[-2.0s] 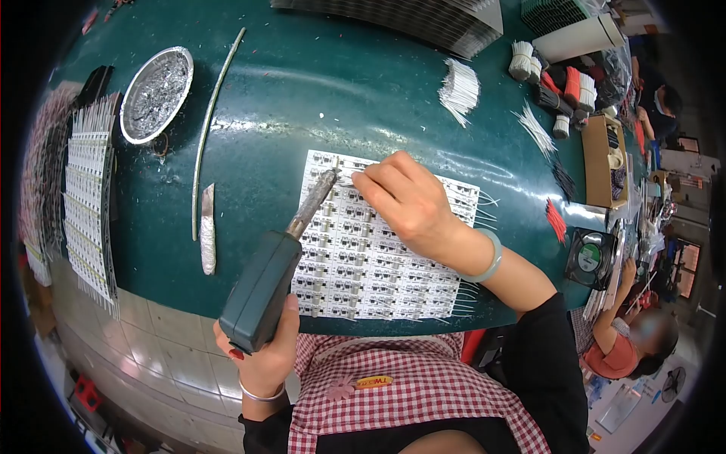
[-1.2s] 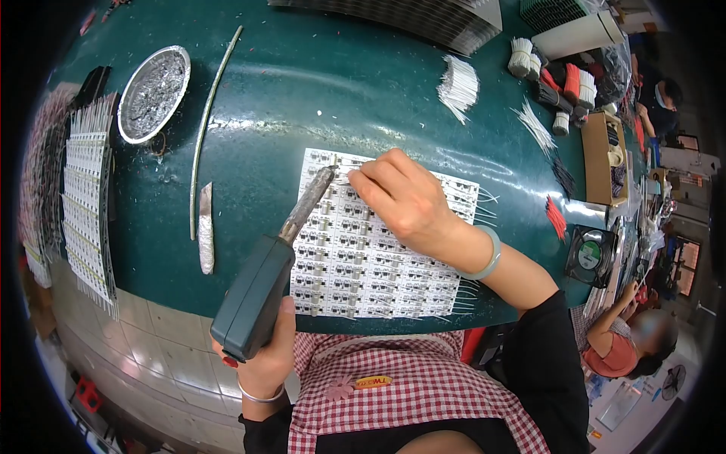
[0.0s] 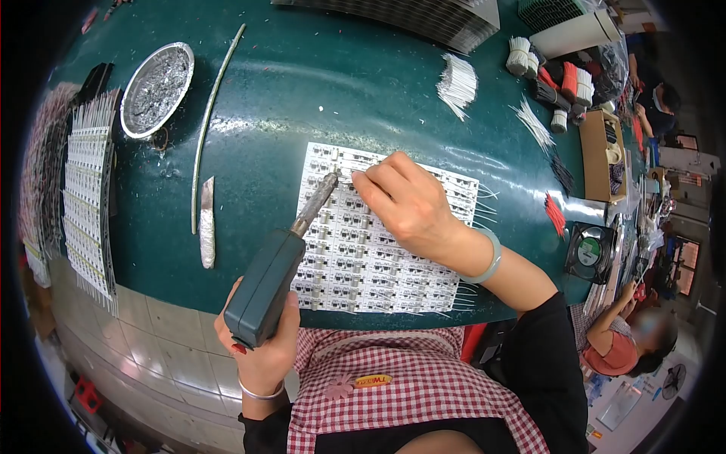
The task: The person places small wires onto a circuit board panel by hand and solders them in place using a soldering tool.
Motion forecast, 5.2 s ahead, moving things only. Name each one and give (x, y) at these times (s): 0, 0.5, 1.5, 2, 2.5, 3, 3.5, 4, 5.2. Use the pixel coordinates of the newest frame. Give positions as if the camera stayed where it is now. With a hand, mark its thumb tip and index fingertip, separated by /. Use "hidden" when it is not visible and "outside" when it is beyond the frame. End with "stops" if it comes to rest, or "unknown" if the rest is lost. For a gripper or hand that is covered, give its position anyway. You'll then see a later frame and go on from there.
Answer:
dark green soldering gun: (270, 278) (259, 286) (269, 289) (267, 291) (256, 296) (261, 296) (268, 296) (258, 306) (264, 305)
small bunch of short white wires: (349, 173) (350, 172) (350, 184) (350, 184) (369, 193) (342, 201) stops
left hand: (287, 298)/(271, 285) (283, 303)/(264, 288) (286, 306)/(273, 292) (285, 306)/(270, 294) (281, 312)/(258, 291) (286, 310)/(265, 298) (285, 313)/(272, 301) (284, 315)/(263, 303) (286, 322)/(267, 308)
right hand: (375, 196)/(364, 176) (378, 197)/(366, 178) (378, 205)/(366, 186) (378, 205)/(366, 186) (396, 222)/(384, 198) (371, 212)/(354, 193) (369, 210)/(356, 194) (369, 212)/(354, 193) (370, 223)/(360, 207)

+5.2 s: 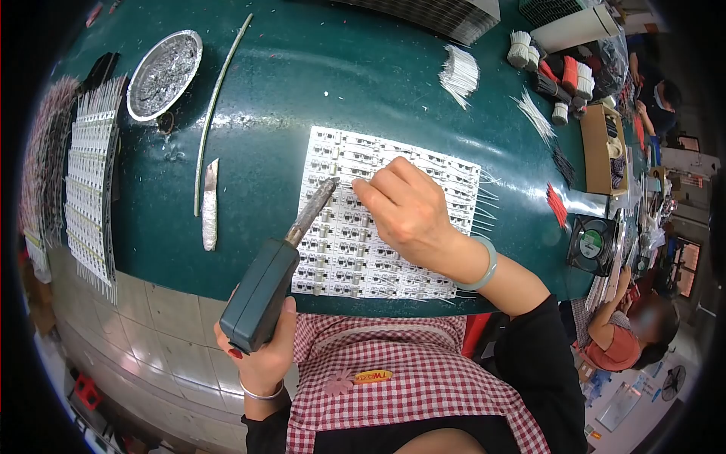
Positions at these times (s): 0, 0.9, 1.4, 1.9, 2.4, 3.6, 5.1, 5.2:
dark green soldering gun: (265, 286) (260, 291) (257, 293) (268, 292) (260, 299) (268, 299) (268, 305) (268, 306)
small bunch of short white wires: (351, 183) (350, 183) (353, 196) (348, 192) (347, 192) (343, 202) (343, 209) (343, 210)
left hand: (287, 304)/(268, 290) (287, 304)/(266, 293) (283, 307)/(259, 288) (289, 310)/(272, 297) (284, 312)/(265, 299) (289, 314)/(274, 304) (285, 320)/(274, 310) (285, 320)/(275, 311)
right hand: (374, 204)/(364, 187) (374, 203)/(365, 187) (379, 221)/(367, 200) (371, 210)/(361, 195) (371, 211)/(362, 194) (367, 218)/(355, 203) (365, 225)/(355, 209) (365, 224)/(354, 210)

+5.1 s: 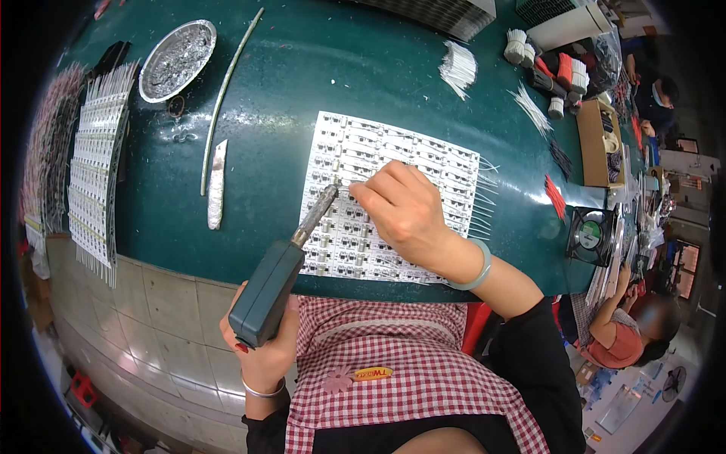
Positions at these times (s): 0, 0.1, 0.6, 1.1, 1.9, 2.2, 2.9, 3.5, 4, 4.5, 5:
dark green soldering gun: (271, 284) (271, 284) (118, 384) (170, 354) (270, 295) (273, 292) (261, 301) (269, 298) (268, 300) (235, 287) (237, 285)
small bunch of short white wires: (348, 188) (348, 189) (349, 190) (353, 191) (350, 196) (350, 195) (362, 200) (345, 199) (344, 199) hidden hidden
left hand: (288, 300)/(277, 289) (287, 300)/(278, 289) (206, 347)/(168, 326) unknown
right hand: (369, 205)/(360, 188) (370, 204)/(359, 189) (370, 202)/(362, 190) (373, 201)/(365, 193) (367, 202)/(361, 195) (372, 208)/(365, 200) (388, 213)/(372, 203) (364, 204)/(356, 200) (362, 208)/(356, 201) (428, 141)/(426, 137) (462, 94)/(461, 87)

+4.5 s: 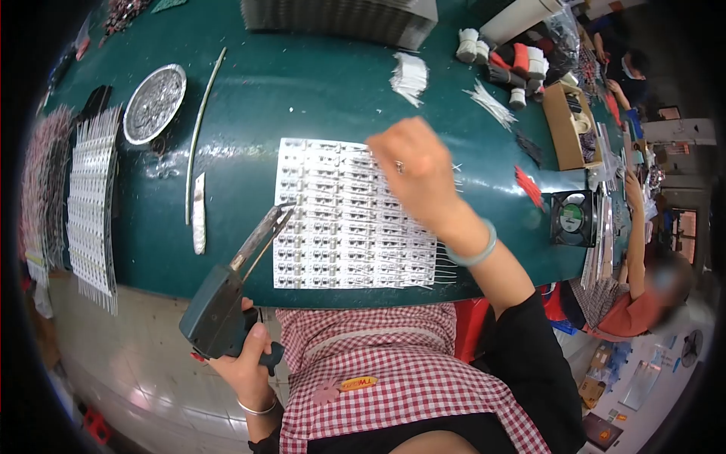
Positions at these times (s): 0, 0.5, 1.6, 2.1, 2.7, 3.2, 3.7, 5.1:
dark green soldering gun: (220, 304) (221, 302) (252, 324) (261, 322) (233, 325) (237, 330) (262, 325) (262, 326)
small bunch of short white wires: hidden (406, 97) (314, 228) stops
left hand: (256, 327)/(222, 293) (258, 326)/(223, 292) (276, 335)/(257, 321) (281, 333)/(271, 325) (270, 341)/(248, 315) (271, 346)/(246, 322) (291, 339)/(278, 332) (288, 339)/(276, 331)
right hand: (379, 151)/(377, 148) (416, 103)/(414, 96) (338, 240)/(324, 226) (336, 240)/(322, 224) (338, 241)/(324, 225) (340, 249)/(324, 232) stops

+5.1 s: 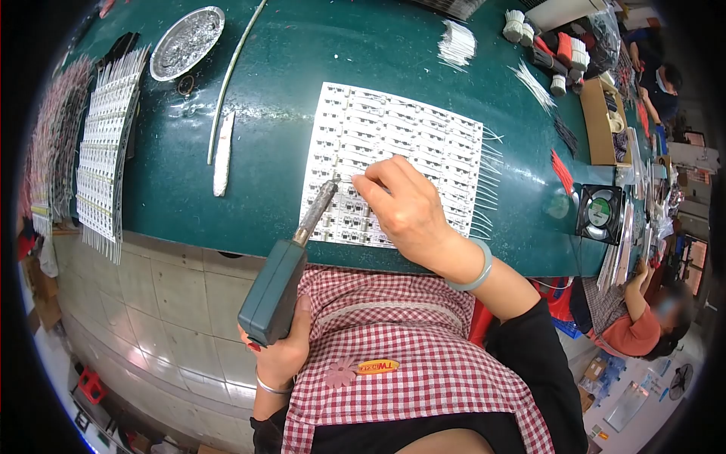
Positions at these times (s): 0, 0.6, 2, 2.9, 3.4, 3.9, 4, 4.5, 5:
dark green soldering gun: (277, 284) (266, 288) (266, 296) (275, 295) (280, 294) (270, 300) (271, 300) (272, 302) (280, 300)
small bunch of short white wires: (351, 180) (364, 184) (353, 188) (344, 197) (346, 198) stops
left hand: (304, 300)/(292, 291) (295, 305)/(275, 279) (300, 311)/(287, 297) (301, 315)/(284, 294) (307, 310)/(296, 303) (298, 317)/(283, 299) (297, 318)/(281, 297) (297, 321)/(281, 299) (308, 315)/(296, 309)
right hand: (373, 199)/(363, 182) (387, 207)/(376, 186) (375, 209)/(364, 190) (367, 213)/(355, 198) (367, 213)/(358, 197) (368, 213)/(357, 197) (367, 214)/(357, 198) (369, 224)/(357, 206) (365, 221)/(355, 204)

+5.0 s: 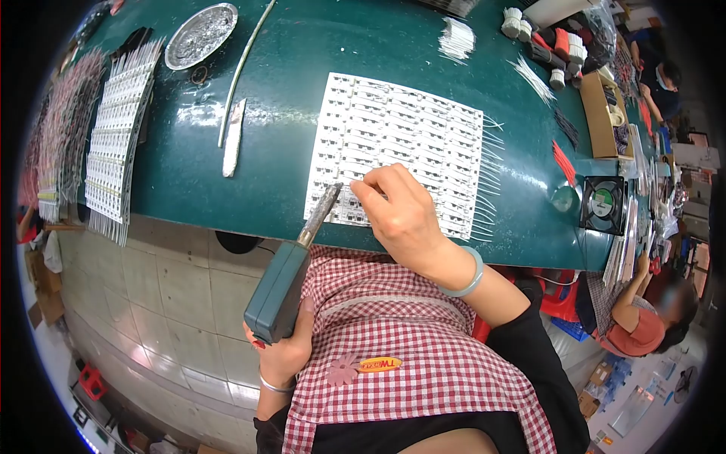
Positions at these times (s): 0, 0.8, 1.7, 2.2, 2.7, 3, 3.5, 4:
dark green soldering gun: (281, 284) (269, 292) (284, 290) (273, 294) (261, 279) (264, 278) (257, 284) (271, 296)
small bunch of short white wires: (349, 185) (374, 193) (348, 194) (348, 194) hidden hidden hidden hidden
small bunch of short white wires: hidden hidden hidden hidden hidden (446, 55) (415, 102) (346, 199)
left hand: (310, 301)/(297, 294) (295, 310)/(276, 285) (310, 306)/(299, 299) (303, 309)/(294, 300) (288, 299)/(266, 274) (290, 300)/(270, 274) (289, 303)/(266, 278) (299, 317)/(277, 289)
right hand: (369, 204)/(359, 185) (390, 203)/(384, 191) (363, 196)/(362, 192) (366, 198)/(362, 192) (446, 75)/(450, 68) (451, 57)/(455, 54) (420, 101)/(419, 93) (365, 204)/(361, 200)

